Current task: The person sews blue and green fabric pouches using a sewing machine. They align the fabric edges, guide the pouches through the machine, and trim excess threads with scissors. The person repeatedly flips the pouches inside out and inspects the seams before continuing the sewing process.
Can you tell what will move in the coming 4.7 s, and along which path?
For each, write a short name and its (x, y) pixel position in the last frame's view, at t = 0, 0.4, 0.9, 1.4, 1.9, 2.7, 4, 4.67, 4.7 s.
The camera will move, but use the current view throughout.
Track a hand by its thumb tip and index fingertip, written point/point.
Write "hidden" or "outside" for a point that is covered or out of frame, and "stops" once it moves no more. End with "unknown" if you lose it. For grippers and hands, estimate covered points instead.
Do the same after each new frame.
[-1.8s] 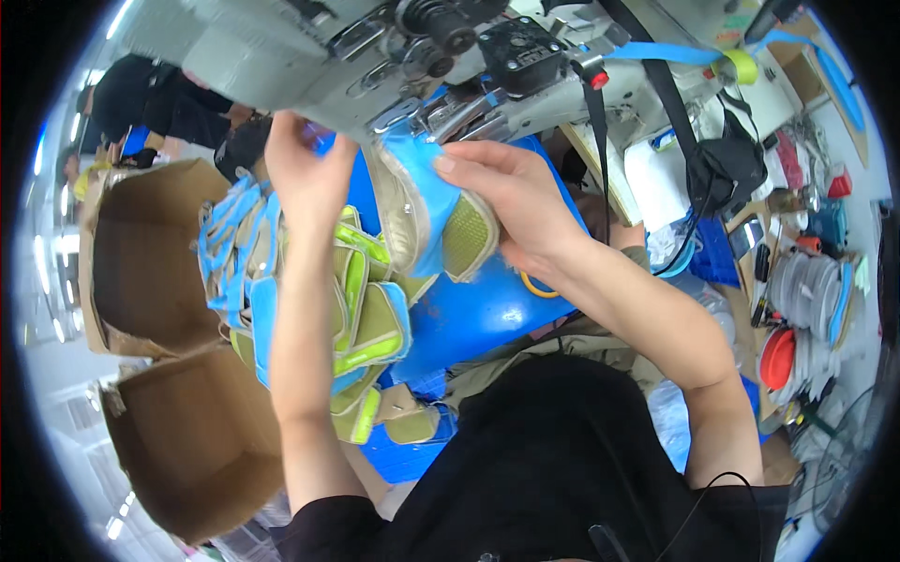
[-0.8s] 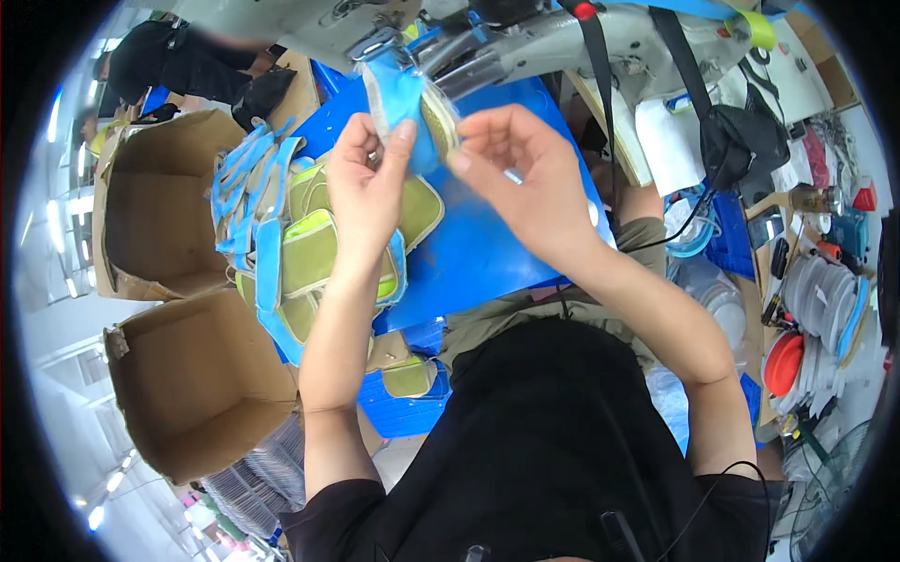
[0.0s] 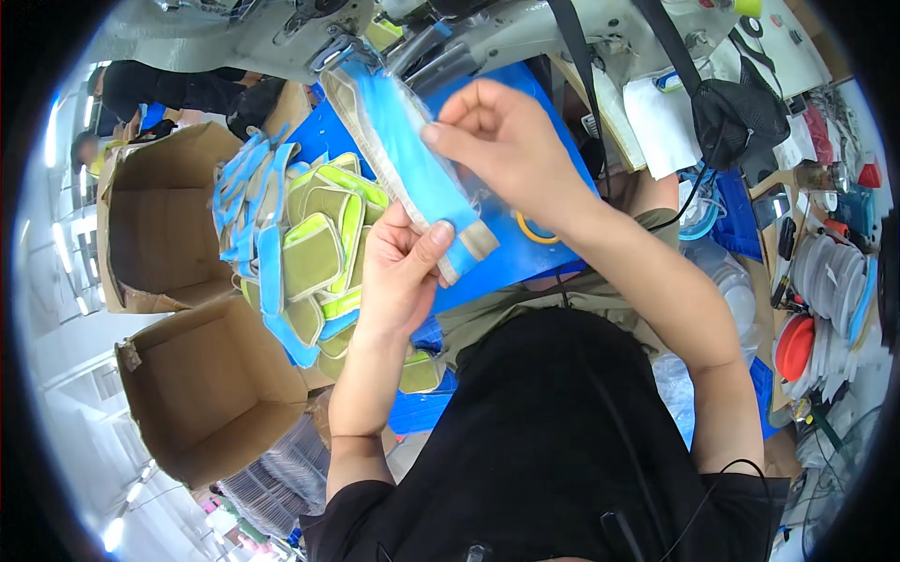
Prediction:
blue and green fabric pouch: (405, 166) (410, 160) (411, 157) (407, 158) (404, 161) (393, 149) (380, 136) (400, 135) (402, 135)
left hand: (440, 228)/(448, 195) (468, 237)/(468, 218) (468, 239)/(469, 227) (398, 146)/(401, 142) (359, 113)/(359, 101) (391, 147)/(366, 137) (392, 116)/(376, 98) (407, 130)/(404, 111) (408, 131)/(406, 112)
right hand: (427, 140)/(443, 140) (397, 111)/(424, 105) (437, 165)/(455, 149) (456, 208)/(460, 216) (454, 213)/(461, 223) (428, 148)/(440, 126) (398, 114)/(412, 96) (409, 126)/(416, 110) (413, 127)/(419, 110)

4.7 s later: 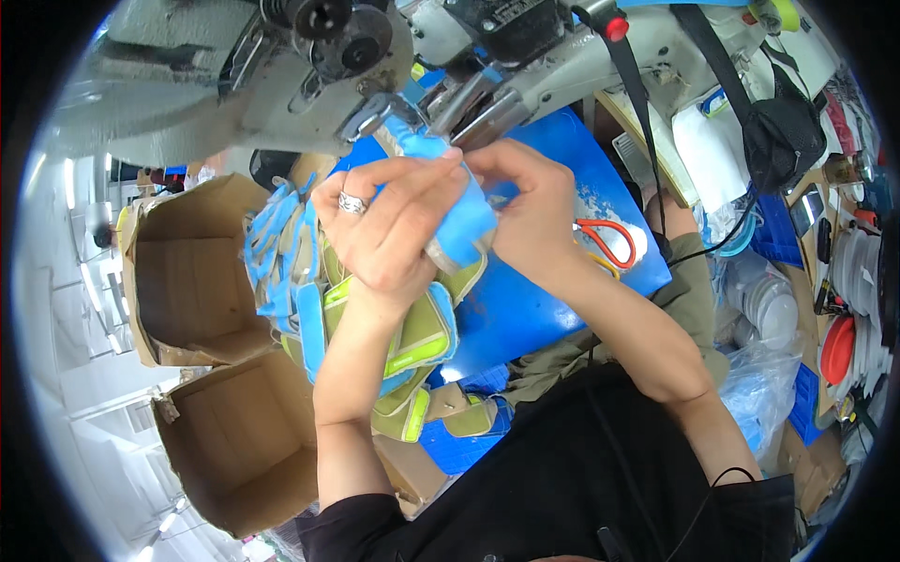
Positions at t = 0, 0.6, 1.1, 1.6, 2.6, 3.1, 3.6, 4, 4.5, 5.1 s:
blue and green fabric pouch: (453, 201) (436, 210) (460, 212) (432, 220) (449, 208) (398, 195) (403, 200) (454, 219) (438, 197) (434, 199)
left hand: (461, 198)/(457, 178) (446, 193)/(415, 175) (459, 198)/(453, 174) (436, 197)/(429, 167) (456, 202)/(442, 162) (371, 170)/(387, 141) (423, 199)/(420, 155) (454, 204)/(448, 178) (407, 202)/(410, 175) (435, 174)/(427, 156)
right hand: (461, 188)/(467, 170) (451, 187)/(458, 162) (468, 189)/(461, 164) (469, 207)/(460, 175) (460, 183)/(456, 153) (457, 185)/(451, 157) (463, 181)/(453, 154) (462, 177)/(457, 157) (450, 175)/(457, 151) (449, 194)/(461, 173)

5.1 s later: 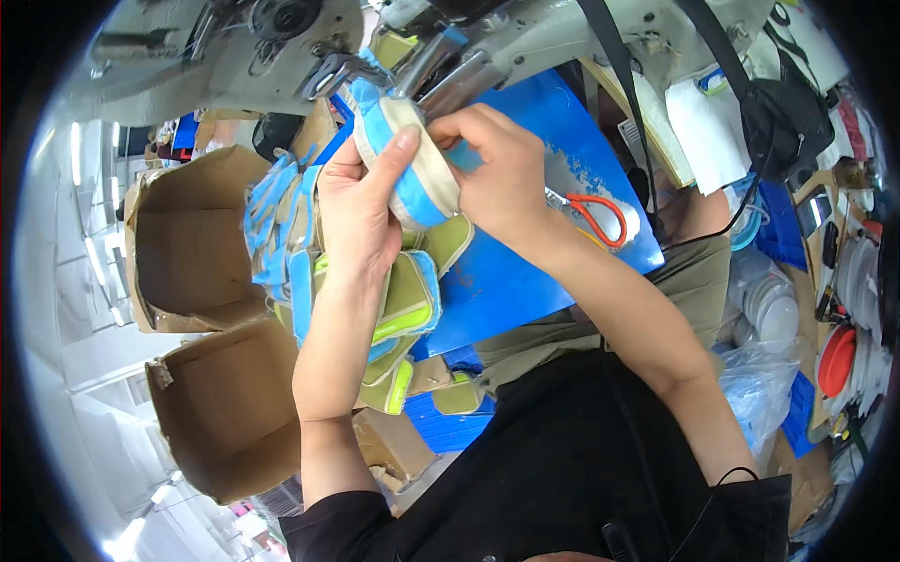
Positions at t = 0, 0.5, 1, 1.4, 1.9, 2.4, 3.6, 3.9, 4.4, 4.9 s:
blue and green fabric pouch: (408, 162) (419, 160) (432, 189) (426, 185) (422, 192) (418, 172) (399, 146) (390, 135) (389, 137) (397, 138)
left hand: (407, 135)/(403, 119) (420, 123)/(416, 114) (426, 118)/(414, 104) (392, 166)/(402, 149) (438, 200)/(446, 183) (455, 183)/(462, 174) (418, 144)/(428, 135) (401, 122)/(411, 115) (396, 130)/(398, 113) (409, 121)/(407, 110)
right hand: (425, 157)/(436, 136) (437, 151)/(442, 127) (443, 144)/(438, 127) (458, 179)/(445, 155) (486, 226)/(478, 207) (491, 221)/(492, 207) (453, 172)/(453, 150) (434, 139)/(432, 118) (439, 154)/(441, 131) (439, 147)/(443, 126)

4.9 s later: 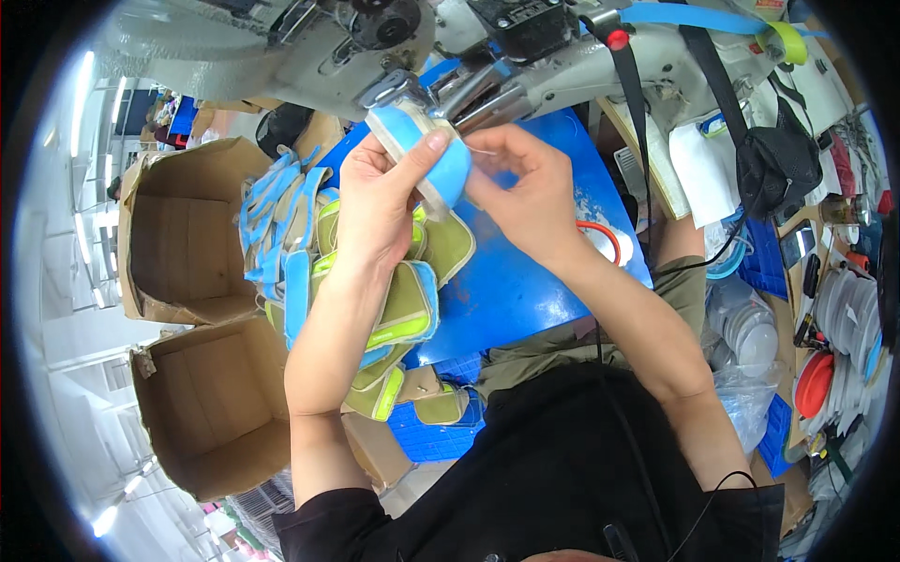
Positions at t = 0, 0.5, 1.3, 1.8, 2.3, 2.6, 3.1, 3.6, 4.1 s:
blue and green fabric pouch: (423, 155) (418, 161) (429, 155) (435, 165) (435, 172) (437, 170) (432, 160) (431, 174) (423, 159)
left hand: (439, 140)/(435, 129) (414, 146)/(420, 133) (460, 154)/(443, 134) (415, 141)/(431, 136) (444, 155)/(445, 150) (458, 160)/(458, 157) (441, 163)/(437, 146) (421, 159)/(437, 148) (423, 146)/(431, 135)
right hand: (460, 168)/(466, 148) (456, 170)/(458, 149) (468, 176)/(463, 148) (473, 185)/(470, 161) (477, 201)/(471, 180) (480, 203)/(479, 182) (467, 173)/(462, 148) (472, 182)/(471, 162) (459, 162)/(460, 141)

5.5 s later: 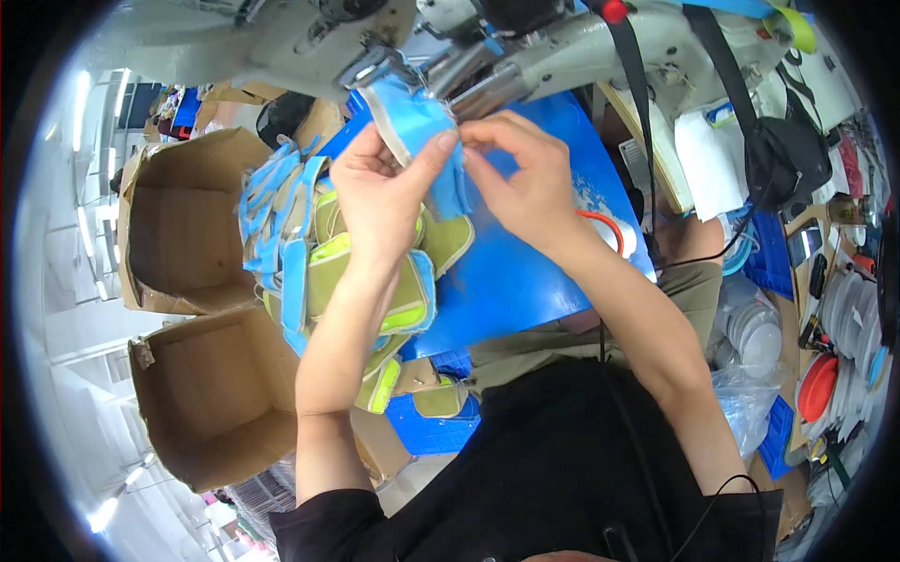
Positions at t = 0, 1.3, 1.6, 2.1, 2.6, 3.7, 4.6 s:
blue and green fabric pouch: (423, 140) (452, 202) (443, 195) (427, 198) (458, 175) (465, 178) (447, 118)
left hand: (447, 138)/(429, 117) (390, 104)/(398, 98) (381, 99)/(382, 100) (418, 139)/(404, 114) (452, 142)/(418, 110) (393, 88)/(398, 77) (403, 97)/(409, 79)
right hand: (468, 153)/(463, 136) (450, 154)/(447, 144) (442, 148)/(436, 135) (452, 185)/(460, 169) (566, 66)/(570, 76) (445, 132)/(439, 130) (535, 101)/(529, 86)

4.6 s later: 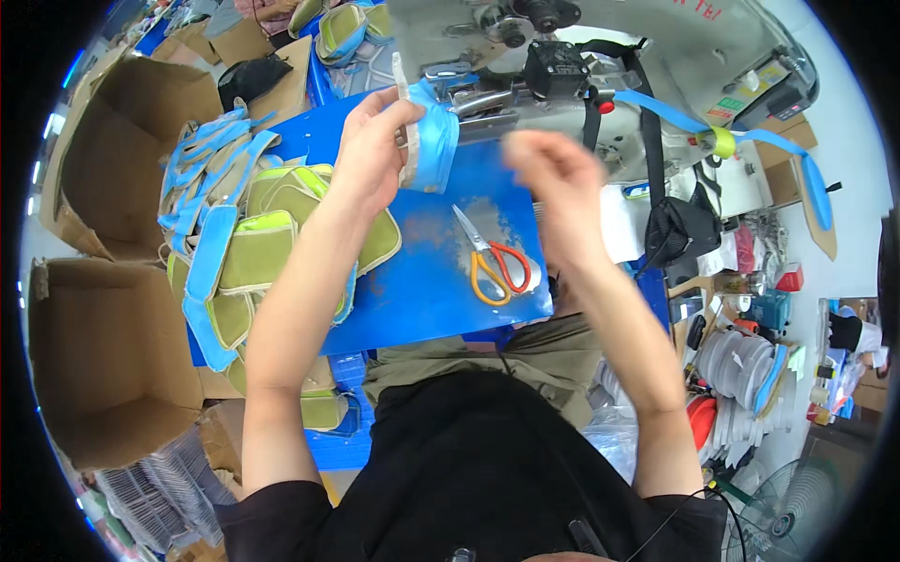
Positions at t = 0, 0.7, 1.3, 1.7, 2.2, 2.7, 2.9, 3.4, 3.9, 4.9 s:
blue and green fabric pouch: (427, 136) (435, 118) (398, 246) (391, 249) (419, 268) (446, 294) (446, 294) (444, 294) (453, 296) (462, 352)
red and yellow handled scissors: (487, 256) (487, 256) (494, 271) (503, 268) (495, 273) (483, 242) (477, 240) (492, 252) stops
left hand: (420, 105)/(423, 93) (429, 122)/(441, 130) (318, 223)/(354, 213) (337, 222)/(364, 213) (434, 296)/(433, 277) (386, 317)/(379, 306) (384, 320)/(378, 310) (410, 336)/(400, 314) (406, 344)/(389, 313) (424, 334)/(423, 311)
right hand: (526, 146)/(522, 134) (820, 73)/(808, 72) (496, 284)/(502, 252) (486, 296)/(494, 249) (489, 281)/(512, 255) (502, 257)/(507, 231) (498, 251)/(501, 225) (499, 296)/(499, 268) (516, 309)/(530, 277) (502, 352)/(501, 338)

